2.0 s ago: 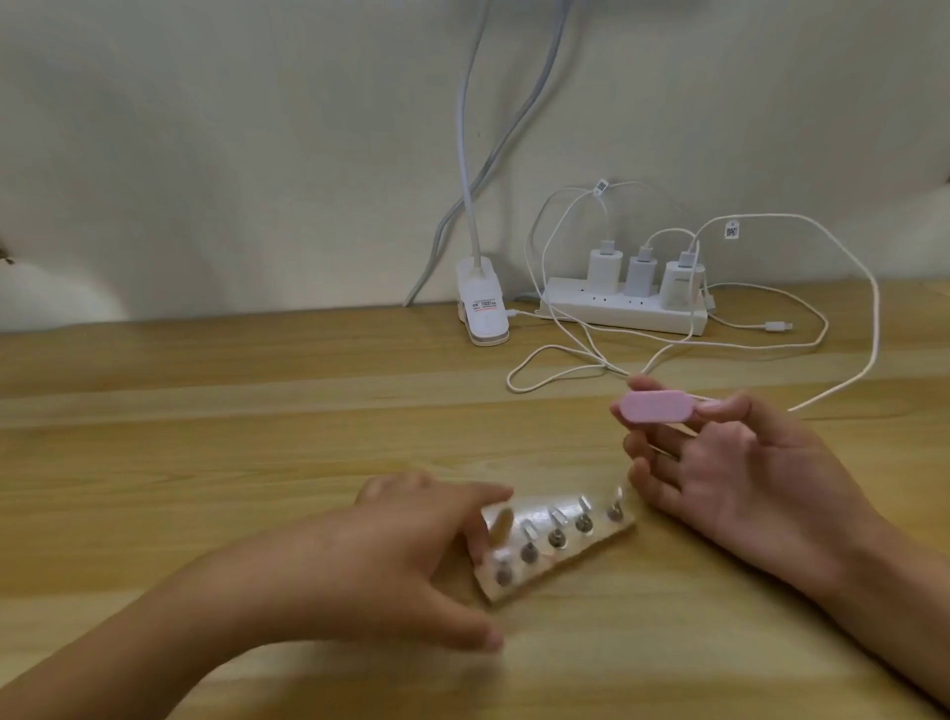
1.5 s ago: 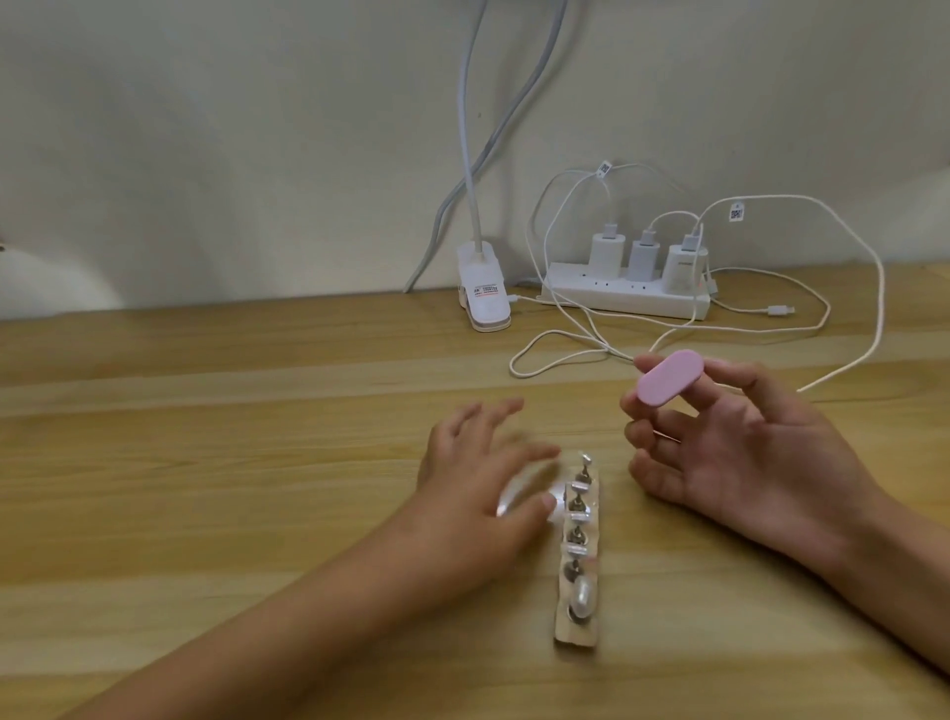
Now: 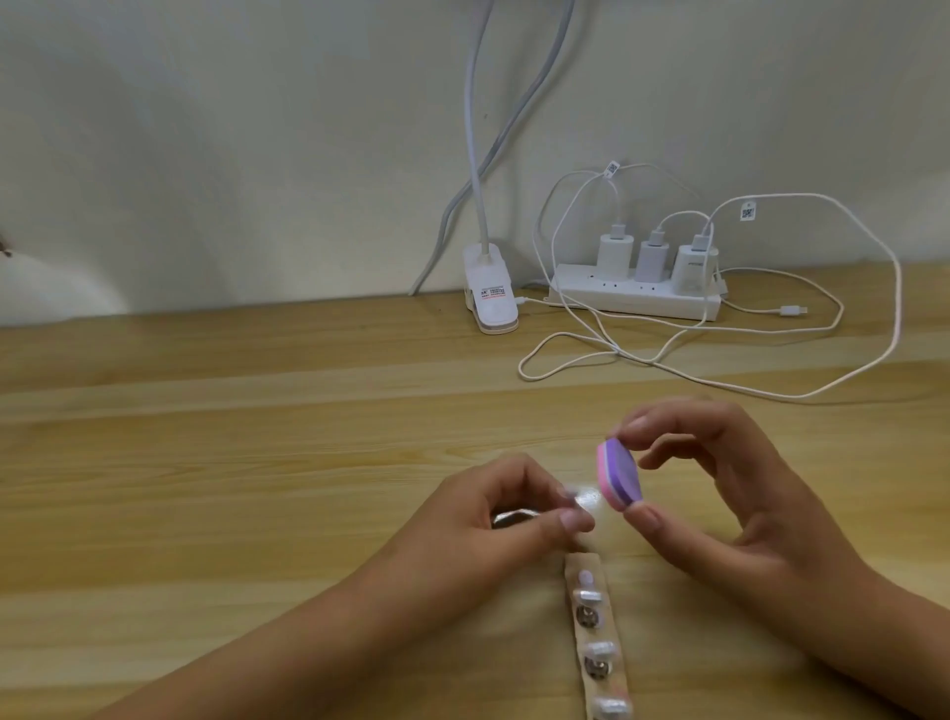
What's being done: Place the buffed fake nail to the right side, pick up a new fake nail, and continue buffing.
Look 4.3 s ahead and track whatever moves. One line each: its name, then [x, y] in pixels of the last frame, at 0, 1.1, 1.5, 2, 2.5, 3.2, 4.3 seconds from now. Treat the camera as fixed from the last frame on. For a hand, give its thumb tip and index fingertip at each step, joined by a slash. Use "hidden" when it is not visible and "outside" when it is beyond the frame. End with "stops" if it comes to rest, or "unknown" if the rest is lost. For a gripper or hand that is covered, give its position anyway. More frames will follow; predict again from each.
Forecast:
pink and purple nail buffer: [619, 474] [586, 503] [588, 502] [587, 505] [587, 509] [589, 495] [599, 482]
left hand: [592, 526]/[581, 520] [577, 503]/[600, 517] [586, 510]/[606, 527] [590, 510]/[608, 527] [595, 512]/[613, 535] [595, 517]/[619, 535] [583, 525]/[599, 538]
right hand: [636, 504]/[633, 432] [601, 519]/[571, 472] [595, 517]/[569, 474] [597, 509]/[568, 478] [596, 518]/[569, 480] [598, 512]/[568, 483] [629, 473]/[589, 476]

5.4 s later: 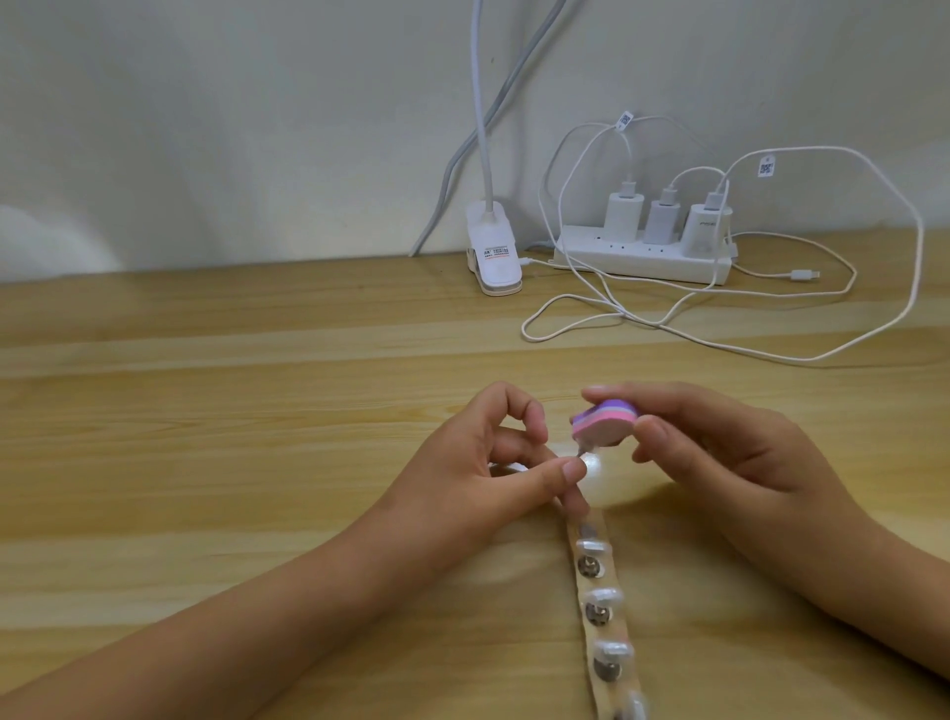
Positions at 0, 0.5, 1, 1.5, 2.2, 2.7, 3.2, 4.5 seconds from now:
pink and purple nail buffer: [606, 423] [591, 445] [602, 430] [606, 425] [595, 435] [608, 427] [595, 444] [612, 496]
clear fake nail on metal peg: [580, 448] [580, 457] [582, 455] [581, 452] [579, 450] [581, 449] [578, 453] [568, 423]
left hand: [590, 458]/[542, 435] [591, 459]/[546, 444] [590, 465]/[544, 458] [589, 458]/[547, 454] [587, 460]/[572, 449] [585, 466]/[572, 459] [584, 470]/[567, 467] [566, 440]/[576, 439]
right hand: [634, 429]/[585, 398] [620, 440]/[580, 411] [625, 438]/[588, 404] [629, 439]/[591, 398] [633, 440]/[588, 404] [619, 431]/[591, 406] [628, 439]/[583, 423] [655, 528]/[565, 456]

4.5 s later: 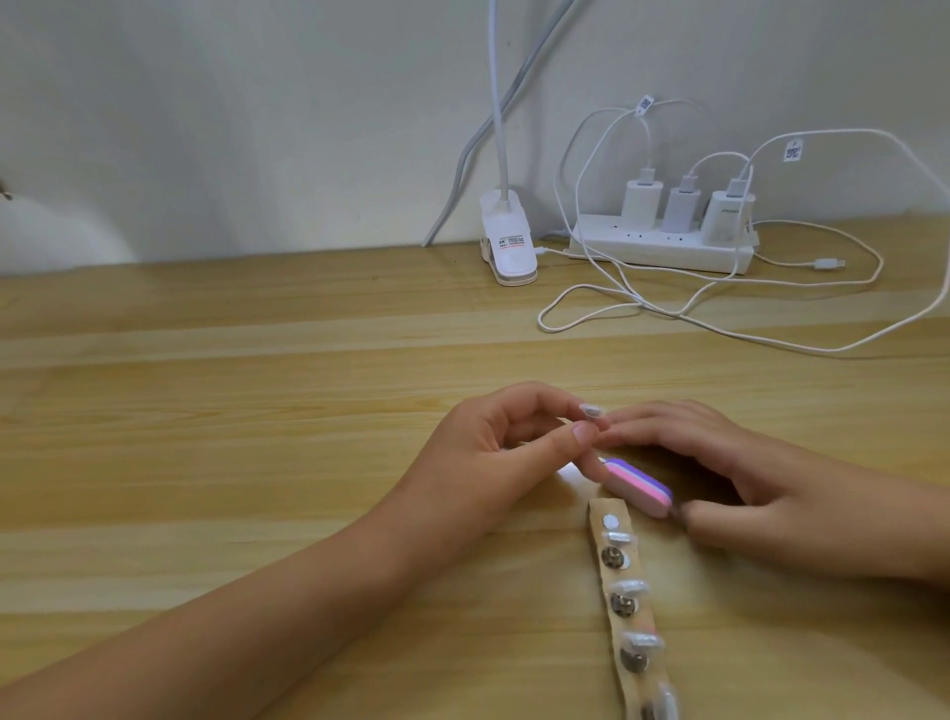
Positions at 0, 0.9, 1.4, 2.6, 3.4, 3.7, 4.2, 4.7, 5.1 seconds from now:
pink and purple nail buffer: [635, 487] [648, 419] [637, 430] [666, 407] [644, 432] [630, 446] [639, 438] [638, 437] [633, 446]
clear fake nail on metal peg: [591, 413] [609, 435] [612, 444] stops
left hand: [589, 430]/[599, 429] [610, 453]/[616, 446] [615, 464]/[612, 460] [617, 455]/[613, 444] [617, 458]/[602, 455] [618, 456]/[605, 455] [612, 462]/[605, 459] [613, 460]/[606, 457] [606, 464]/[606, 457]
right hand: [679, 520]/[587, 447] [657, 451]/[630, 353] [652, 440]/[615, 417] [685, 403]/[653, 399] [653, 452]/[645, 434] [646, 457]/[633, 443] [660, 449]/[640, 436] [652, 447]/[641, 434] [646, 453]/[635, 446]

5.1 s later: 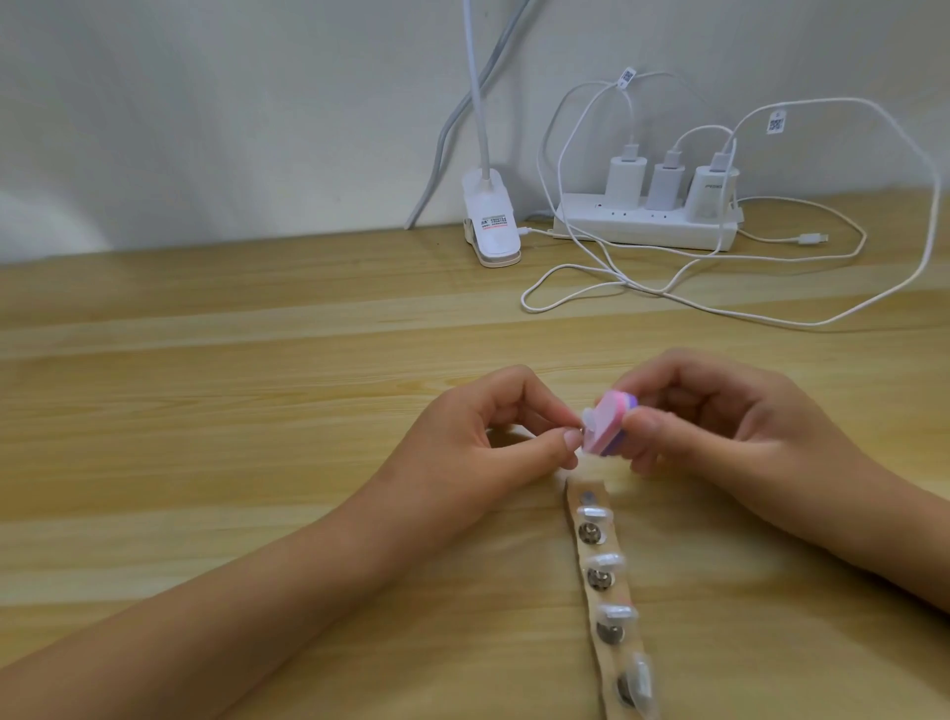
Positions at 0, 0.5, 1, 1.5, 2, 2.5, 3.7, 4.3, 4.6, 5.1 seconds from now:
pink and purple nail buffer: [610, 422] [611, 422] [620, 408] [602, 435] [616, 412] [611, 414] [628, 382] [635, 373] [634, 377] [643, 378]
clear fake nail on metal peg: [588, 420] [591, 426] [587, 420] [588, 424] [589, 426] [585, 419] [558, 383] [595, 437] [594, 442] [595, 430]
left hand: [585, 441]/[584, 434] [584, 444]/[577, 442] [583, 441]/[577, 436] [587, 440]/[580, 437] [585, 444]/[582, 439] [584, 437]/[580, 435] [563, 402]/[563, 400] [593, 456]/[593, 452] [594, 461]/[598, 453] [594, 451]/[592, 437]
right hand: [622, 428]/[612, 422] [620, 425]/[612, 416] [637, 424]/[619, 407] [626, 433]/[607, 420] [637, 423]/[617, 407] [627, 423]/[606, 408] [657, 386]/[634, 373] [669, 370]/[635, 366] [654, 371]/[636, 368] [672, 369]/[649, 371]

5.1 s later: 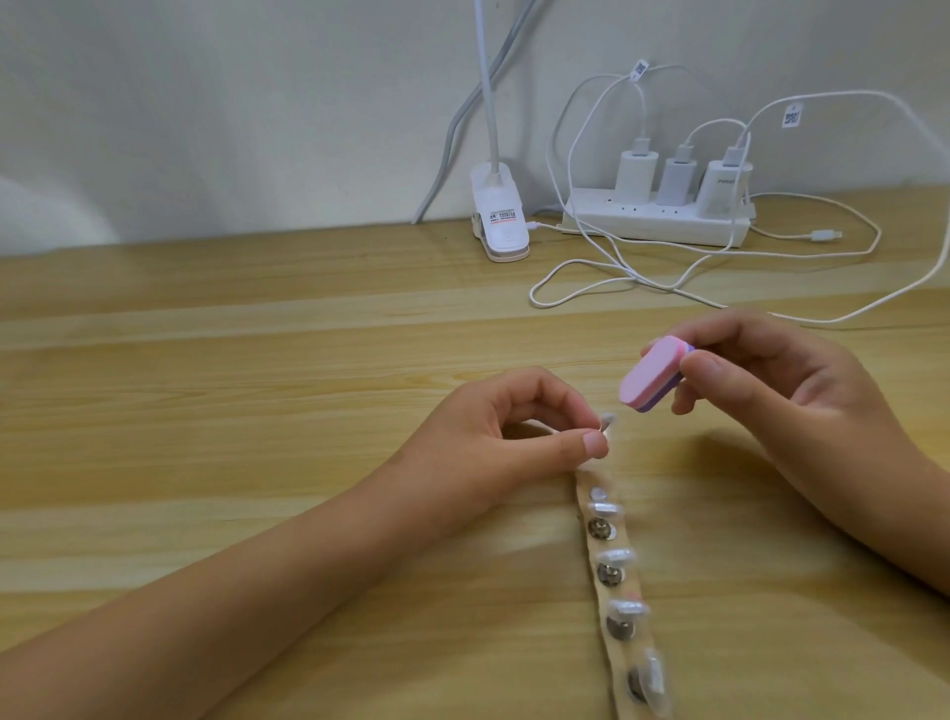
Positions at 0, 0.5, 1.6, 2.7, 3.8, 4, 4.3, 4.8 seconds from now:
pink and purple nail buffer: [656, 373] [654, 385] [638, 405] [619, 441] [667, 351] [667, 351] [669, 347] [664, 354]
clear fake nail on metal peg: [606, 425] [604, 417] [602, 420] [603, 424] [622, 472] [610, 476] stops
left hand: [604, 446]/[603, 432] [602, 426]/[602, 422] [601, 435]/[592, 432] [605, 434]/[596, 427] [618, 485]/[621, 473] [614, 492]/[625, 471] [585, 517]/[586, 488] [612, 509]/[607, 501]
right hand: [686, 364]/[662, 366] [670, 372]/[665, 368] [665, 408]/[646, 392] [653, 424]/[628, 407] [706, 315]/[671, 338] [704, 323]/[666, 338] [706, 319]/[669, 334] [699, 333]/[666, 344]

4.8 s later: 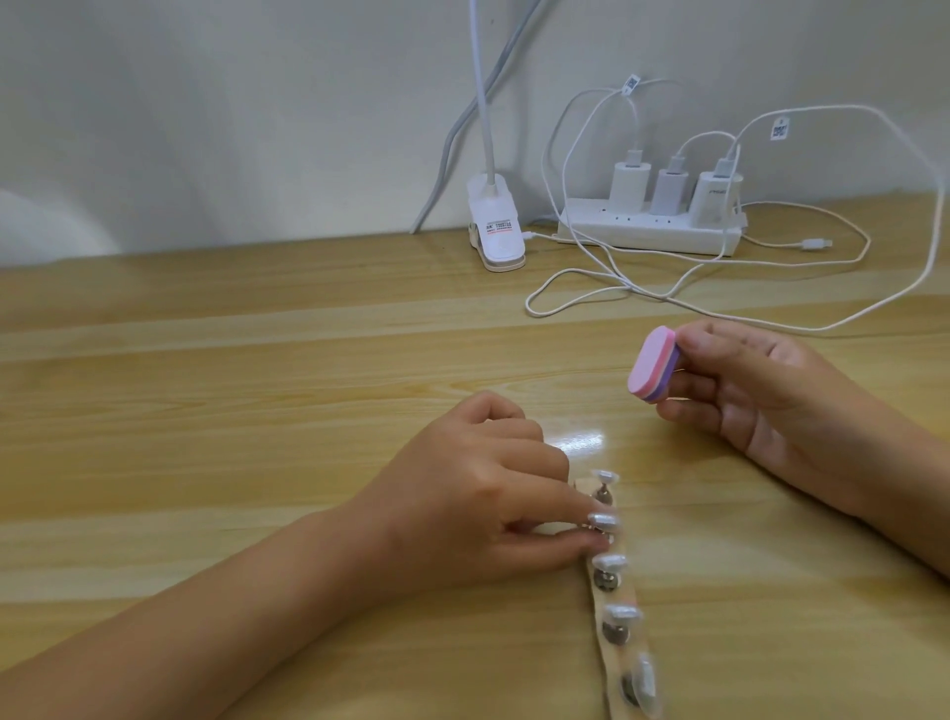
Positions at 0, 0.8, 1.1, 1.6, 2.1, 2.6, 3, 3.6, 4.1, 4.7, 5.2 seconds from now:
pink and purple nail buffer: [655, 364] [625, 411] [616, 415] [636, 383] [615, 407] [608, 423] [609, 425] [613, 424] [610, 422] [686, 347] [593, 316]
clear fake nail on metal peg: [603, 527] [577, 413] [598, 435] [588, 420] [589, 420] [591, 431] [594, 432] [590, 428] [588, 422] [558, 366] [532, 345]
left hand: [605, 516]/[601, 508] [576, 432]/[572, 422] [584, 448]/[592, 434] [573, 432]/[586, 418] [581, 437]/[572, 436] [582, 439]/[577, 443] [580, 441]/[578, 441] [576, 433]/[569, 434] [573, 429]/[565, 431] [556, 384]/[565, 382] [533, 363]/[554, 359]
right hand: [688, 343]/[657, 354] [656, 399]/[622, 394] [630, 406]/[617, 389] [660, 382]/[645, 361] [635, 406]/[623, 387] [646, 413]/[615, 390] [643, 417]/[611, 395] [637, 423]/[615, 397] [638, 422]/[612, 396] [706, 310]/[663, 299] [604, 347]/[582, 282]

